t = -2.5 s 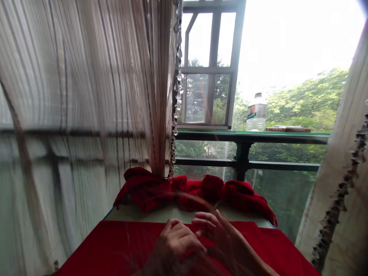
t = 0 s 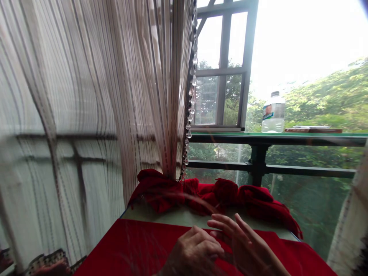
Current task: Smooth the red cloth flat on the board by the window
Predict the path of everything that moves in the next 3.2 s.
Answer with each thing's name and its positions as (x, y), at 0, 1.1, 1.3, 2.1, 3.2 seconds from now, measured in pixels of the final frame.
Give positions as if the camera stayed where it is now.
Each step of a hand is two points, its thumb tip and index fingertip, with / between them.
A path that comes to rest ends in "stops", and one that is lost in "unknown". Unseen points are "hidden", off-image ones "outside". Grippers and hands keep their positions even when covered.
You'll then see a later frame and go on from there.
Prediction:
left hand: (222, 261)/(225, 257) (209, 252)/(223, 249) (211, 253)/(221, 250) (215, 273)/(209, 235) outside/(210, 235)
right hand: (235, 215)/(215, 216) (236, 211)/(221, 213) (228, 217)/(221, 217) (216, 256)/(208, 228) (214, 267)/(206, 232)

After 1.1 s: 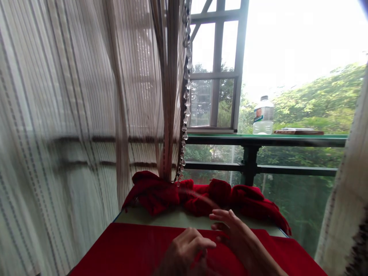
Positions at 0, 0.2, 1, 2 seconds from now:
left hand: (203, 253)/(216, 249) (204, 254)/(214, 249) (208, 274)/(203, 236) outside/(205, 236)
right hand: (228, 210)/(214, 213) (220, 217)/(214, 217) (209, 256)/(202, 229) (208, 267)/(201, 233)

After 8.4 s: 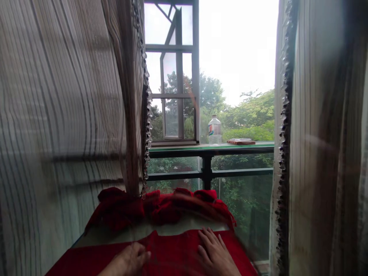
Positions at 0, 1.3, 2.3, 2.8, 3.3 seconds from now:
red fringed cloth: (164, 256) (171, 255) (156, 257) (157, 266) (138, 262)
right hand: (200, 248)/(195, 233) (227, 220)/(218, 217) (223, 221)/(214, 222) (184, 246)/(183, 232) (164, 250)/(158, 234)

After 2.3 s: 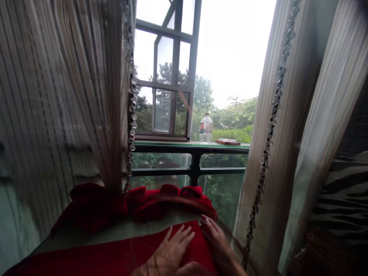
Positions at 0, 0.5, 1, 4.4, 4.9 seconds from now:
red fringed cloth: (138, 258) (139, 266) (116, 264) outside outside
left hand: (194, 270)/(195, 233) outside/(129, 251) (135, 266)/(145, 242) outside outside
right hand: (207, 217)/(199, 217) (168, 243)/(168, 229) (146, 248)/(141, 232) unknown

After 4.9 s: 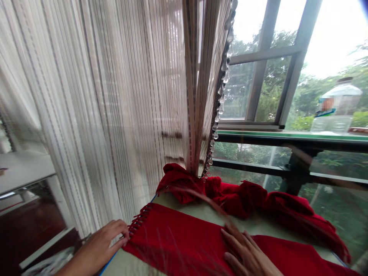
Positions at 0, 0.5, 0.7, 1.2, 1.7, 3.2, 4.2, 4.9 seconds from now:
red fringed cloth: (212, 251) (211, 249) (211, 250) (213, 250) (208, 247) (215, 247) (227, 245) (221, 257)
left hand: (127, 236)/(127, 239) (127, 236)/(126, 240) (127, 237)/(126, 241) (126, 240)/(125, 245) (169, 262)/(178, 238) (201, 274)/(213, 248) (238, 271)/(242, 248) (177, 218)/(175, 204)

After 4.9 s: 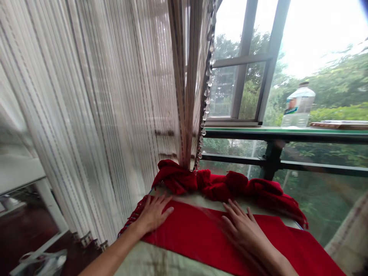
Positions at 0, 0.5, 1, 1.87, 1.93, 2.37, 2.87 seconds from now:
red fringed cloth: (210, 236) (207, 236) (211, 234) (211, 221) (212, 222) (209, 221) (209, 221)
left hand: (171, 208)/(170, 197) (179, 217)/(177, 201) (198, 227)/(197, 208) (212, 227)/(216, 208) (212, 227)/(217, 209) (214, 223)/(216, 215) (196, 212)/(192, 214)
right hand: (226, 217)/(223, 205) (208, 227)/(207, 211) (202, 229)/(203, 211) (220, 215)/(213, 200) (220, 217)/(211, 201) (223, 219)/(210, 202) (220, 217)/(213, 215)

